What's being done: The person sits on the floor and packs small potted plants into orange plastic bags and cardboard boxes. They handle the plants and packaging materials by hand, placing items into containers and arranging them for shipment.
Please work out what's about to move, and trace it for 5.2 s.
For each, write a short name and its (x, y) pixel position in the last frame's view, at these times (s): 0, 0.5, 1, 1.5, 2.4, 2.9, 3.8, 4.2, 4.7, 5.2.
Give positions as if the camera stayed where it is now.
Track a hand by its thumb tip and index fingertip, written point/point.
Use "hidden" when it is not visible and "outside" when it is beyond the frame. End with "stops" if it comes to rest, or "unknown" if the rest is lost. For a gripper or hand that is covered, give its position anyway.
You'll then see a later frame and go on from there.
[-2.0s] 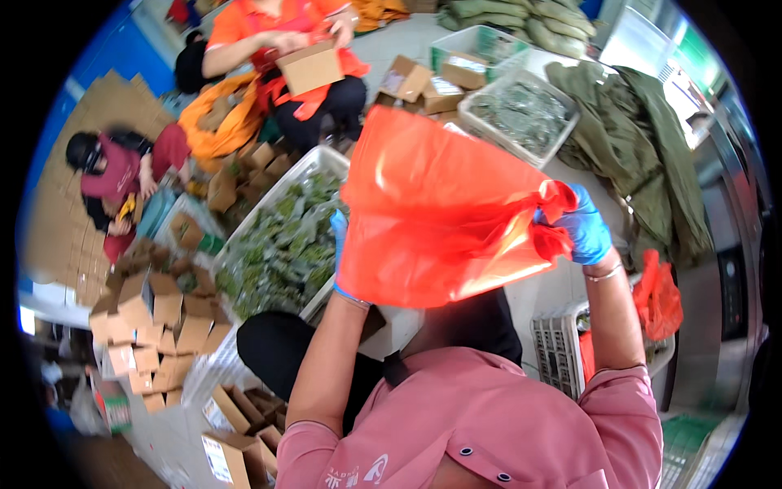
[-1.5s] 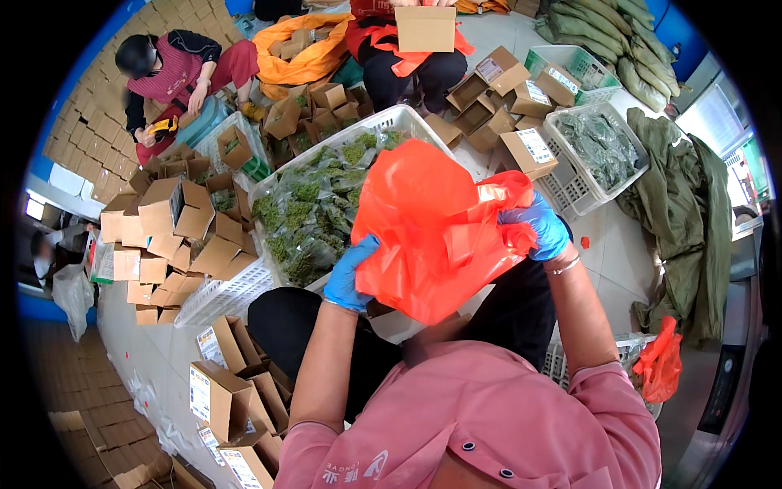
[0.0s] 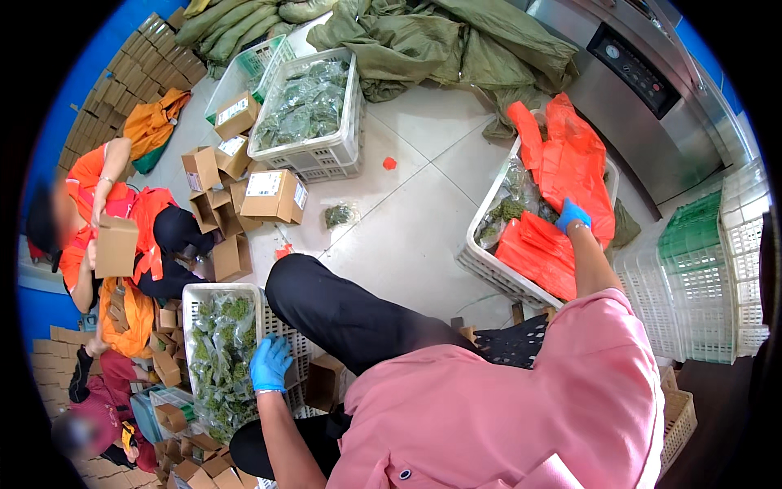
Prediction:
orange plastic bag with long handles: (569, 171) (570, 196) (528, 128) stops
left hand: (263, 340)/(273, 334) (275, 341)/(279, 338) (293, 372)/(286, 366) (311, 384)/(308, 381) (301, 401)/(305, 403) (323, 426)/(322, 424) (343, 390)/(338, 390) (351, 384)/(347, 387) (351, 383)/(348, 385) (342, 386)/(341, 388)
right hand: (560, 217)/(565, 203) (541, 211)/(541, 203) (288, 367)/(273, 363) (275, 377)/(271, 375) (269, 365)/(261, 366) (269, 360)/(265, 357) (275, 372)/(272, 367) (279, 370)/(277, 368) (281, 370)/(281, 365) (281, 366)/(281, 360)

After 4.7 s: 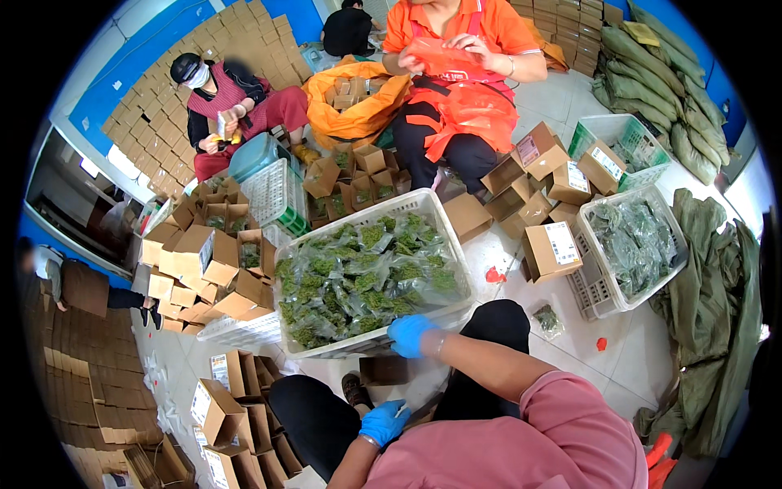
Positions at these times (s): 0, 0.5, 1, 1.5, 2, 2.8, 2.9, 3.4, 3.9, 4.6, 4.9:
flat orange plastic bag: (464, 116) (464, 116) (464, 116) (464, 116) (464, 116) (464, 116) (464, 116) (464, 116) (464, 116) (423, 245) (401, 256)
crumpled translucent orange plastic bag: (442, 59) (442, 59) (442, 59) (442, 59) (442, 59) (442, 59) (442, 59) (442, 59) (442, 59) (434, 308) (411, 329)
left hand: (408, 411)/(402, 402) (402, 403)/(397, 397) (383, 370)/(377, 353) (389, 382)/(385, 371) (391, 384)/(389, 374) (387, 374)/(385, 360) (385, 373)/(382, 359) (371, 359)/(358, 332) (380, 342)/(362, 300) (417, 292)/(426, 281) (374, 328)/(381, 317)
right hand: (399, 344)/(402, 339) (403, 344)/(408, 338) (417, 320)/(418, 310) (422, 323)/(428, 314) (422, 323)/(427, 316) (441, 297)/(442, 267) (447, 284)/(448, 256) (474, 208)/(478, 194) (487, 189)/(498, 162) (448, 283)/(447, 274) (437, 311)/(439, 295)

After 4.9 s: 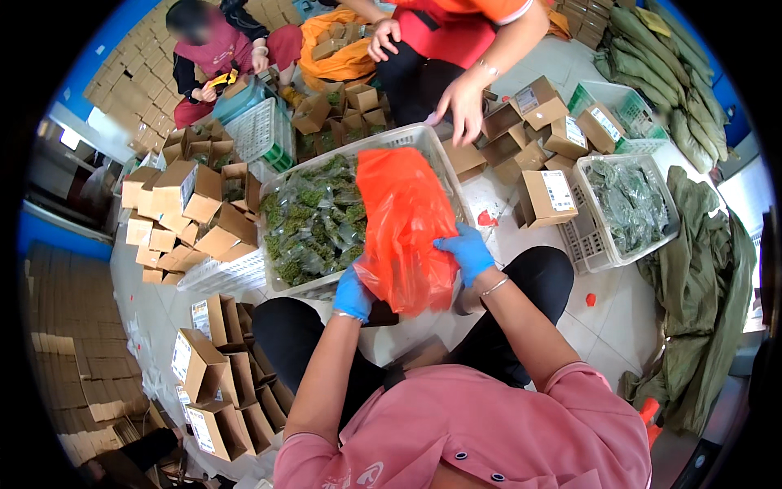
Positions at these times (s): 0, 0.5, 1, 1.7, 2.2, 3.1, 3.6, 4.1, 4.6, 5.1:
flat orange plastic bag: (397, 183) (358, 183) (373, 186) (549, 168) (662, 306) (579, 456) hidden hidden hidden hidden
crumpled translucent orange plastic bag: (409, 257) (374, 268) (343, 261) (481, 237) (428, 195) (465, 215) (498, 234) (552, 292) (528, 268) (477, 257)
left hand: (367, 259)/(373, 249) (341, 267)/(339, 256) (283, 277)/(282, 266) (385, 213)/(391, 201) (368, 195)/(377, 187) (413, 203)/(418, 198) (465, 241)/(473, 227) (485, 261)/(488, 240) (434, 240)/(430, 224) (389, 297)/(390, 266)
right hand: (435, 240)/(436, 225) (403, 236)/(403, 214) (409, 235)/(405, 214) (578, 255)/(572, 225) (674, 333)/(678, 325) (596, 438)/(602, 437) (530, 244)/(548, 196) (611, 280)/(611, 266) (587, 261)/(587, 255) (528, 239)/(531, 229)

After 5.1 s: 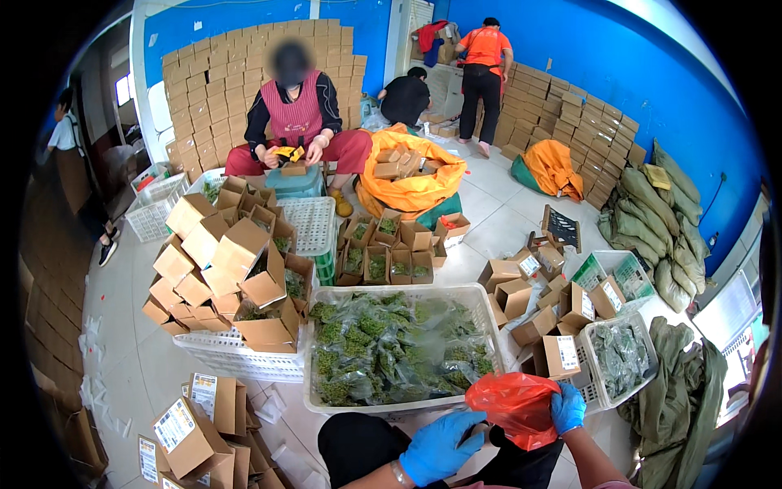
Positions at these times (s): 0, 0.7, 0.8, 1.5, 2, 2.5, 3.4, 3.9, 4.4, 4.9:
crumpled translucent orange plastic bag: (516, 406) (513, 399) (511, 396) (508, 398) (508, 398) (525, 392) (535, 402) (468, 409) (484, 416) (480, 423)
left hand: (483, 436)/(483, 412) (438, 415)/(438, 394) (453, 364)/(448, 324) (471, 400)/(466, 368) (469, 401)/(466, 373) (444, 373)/(440, 360) (458, 392)/(456, 364) (418, 388)/(410, 374) (443, 403)/(429, 364) (412, 394)/(417, 385)
right hand: (556, 392)/(557, 385) (555, 386)/(555, 383) (554, 386)/(555, 384) (552, 385)/(554, 383) (552, 385)/(553, 382) (568, 397)/(568, 391) (586, 400)/(586, 392) (484, 386)/(491, 373) (488, 392)/(489, 380) (487, 399)/(488, 382)

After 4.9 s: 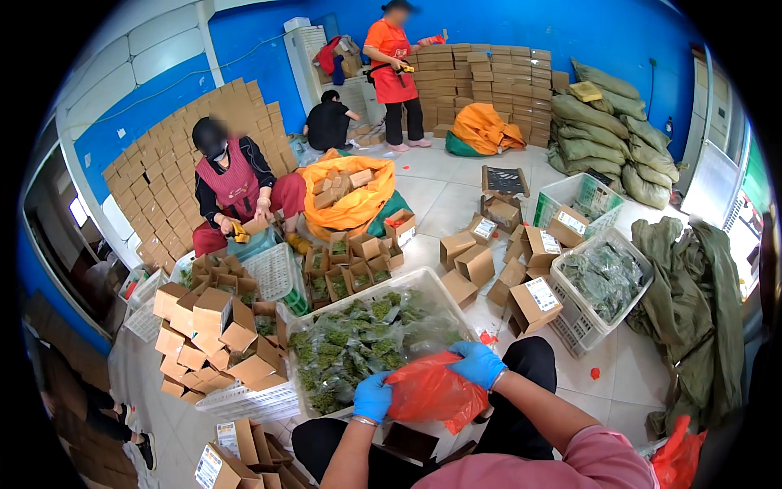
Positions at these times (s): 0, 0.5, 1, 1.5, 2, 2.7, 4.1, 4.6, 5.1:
crumpled translucent orange plastic bag: (435, 390) (432, 391) (421, 382) (409, 365) (373, 347) stops
folded orange plastic bag: (430, 40) (430, 40) (430, 40) (430, 40) (430, 193) (389, 347) (428, 364) (428, 372) (445, 374)
left hand: (388, 384)/(392, 375) (390, 379)/(391, 376) (372, 376)/(377, 371) (365, 371)/(362, 356) (374, 358)/(345, 338) (408, 358)/(398, 342) (406, 384)/(407, 357) (414, 389)/(417, 366) (418, 395)/(420, 368)
right hand: (448, 367)/(449, 351) (446, 372)/(447, 353) (451, 365)/(448, 352) (470, 249)/(484, 235) (465, 215)/(470, 218) (416, 378)/(414, 356) (462, 352)/(449, 345) (449, 365)/(442, 334) (468, 338)/(457, 339)

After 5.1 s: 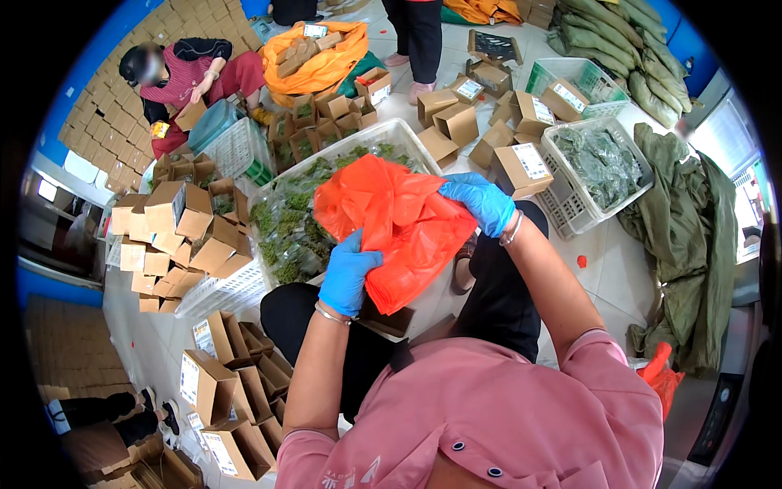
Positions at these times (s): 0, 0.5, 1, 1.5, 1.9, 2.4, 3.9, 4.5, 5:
flat orange plastic bag: hidden hidden (651, 389) (621, 414) (623, 418) (625, 416) (703, 359) (693, 249) (487, 271)
folded orange plastic bag: (401, 226) (390, 222) (416, 214) (425, 198) (416, 205) (410, 205) (406, 205) (376, 221) (337, 244)
left hand: (381, 258)/(383, 226) (384, 242)/(389, 222) (410, 236)/(414, 223) (416, 200)/(417, 192) (410, 207)/(410, 201) (405, 207)/(406, 202) (398, 206)/(402, 202) (372, 230)/(370, 213) (332, 253)/(330, 237)
right hand: (440, 190)/(427, 191) (421, 240)/(419, 212) (473, 291)/(474, 257) (619, 407)/(636, 411) (598, 383)/(619, 396) (611, 387)/(616, 390) (730, 371)/(730, 361) (757, 249)/(754, 223) (512, 316)/(494, 292)

